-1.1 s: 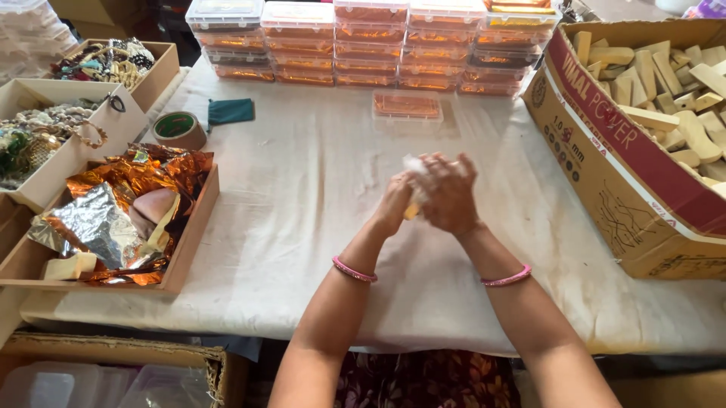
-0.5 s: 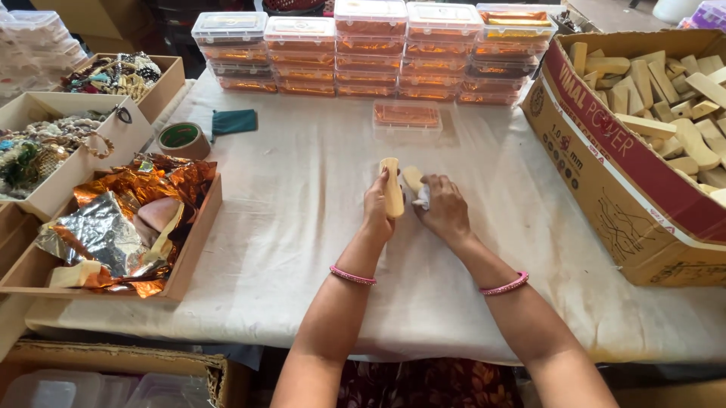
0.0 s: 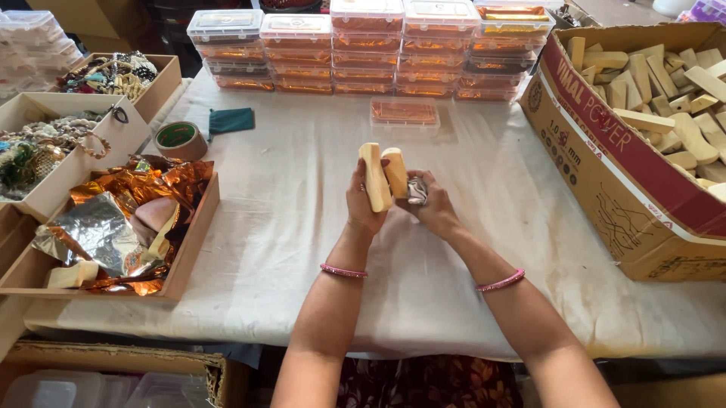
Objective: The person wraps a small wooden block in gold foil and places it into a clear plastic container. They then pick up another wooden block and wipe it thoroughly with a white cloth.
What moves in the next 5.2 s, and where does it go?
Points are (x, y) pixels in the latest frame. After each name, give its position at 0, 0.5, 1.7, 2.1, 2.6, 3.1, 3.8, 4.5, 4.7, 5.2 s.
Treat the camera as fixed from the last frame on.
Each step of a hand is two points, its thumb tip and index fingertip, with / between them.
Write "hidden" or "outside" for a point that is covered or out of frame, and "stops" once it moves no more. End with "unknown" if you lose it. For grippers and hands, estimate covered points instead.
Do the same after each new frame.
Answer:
pale wooden block: (374, 177) (400, 190) (403, 197) (407, 192) (407, 195) (407, 198) (409, 200) (413, 172) (398, 158) (391, 164)
pale wooden block: (395, 172) (415, 196) (409, 203) hidden hidden hidden (408, 189) (420, 174) (411, 159) (404, 164)
white cloth: (416, 190) (433, 170) (414, 160) (418, 166) (403, 188) (404, 183) (426, 177) (443, 150) (383, 178) (428, 155)
left hand: (357, 161)/(382, 155) (396, 170)/(418, 174) (399, 171)/(411, 163) (413, 200)/(402, 152) (405, 194)/(382, 146) (414, 208)/(381, 147) (416, 215)/(381, 147) (408, 173)/(407, 160) (383, 168)/(407, 166) (381, 164)/(398, 156)
right hand: (398, 198)/(409, 175) (435, 187)/(423, 162) (410, 187)/(408, 163) (423, 179)/(422, 160) (404, 191)/(400, 175) (410, 194)/(404, 185) (421, 183)/(423, 174) (443, 166)/(447, 148) (391, 205)/(386, 176) (425, 178)/(427, 155)

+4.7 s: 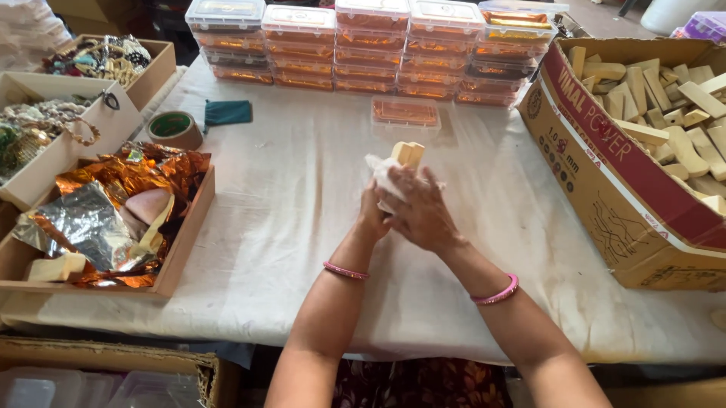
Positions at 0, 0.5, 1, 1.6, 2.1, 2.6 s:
pale wooden block: (399, 162) (392, 168) (416, 183) (368, 159) (390, 162) hidden
pale wooden block: (413, 163) (406, 169) (424, 189) (380, 160) (396, 160) hidden
white cloth: (386, 181) (432, 161) (449, 153) (378, 184) (379, 185) (422, 154)
left hand: (384, 171)/(408, 171) (383, 167)/(399, 160) (419, 196)/(404, 155) (371, 159)/(363, 153) (379, 169)/(398, 161) (413, 195)/(400, 151)
right hand: (392, 209)/(389, 180) (428, 184)/(432, 161) (443, 172)/(446, 157) (392, 203)/(388, 187) (395, 202)/(389, 181) (433, 179)/(428, 165)

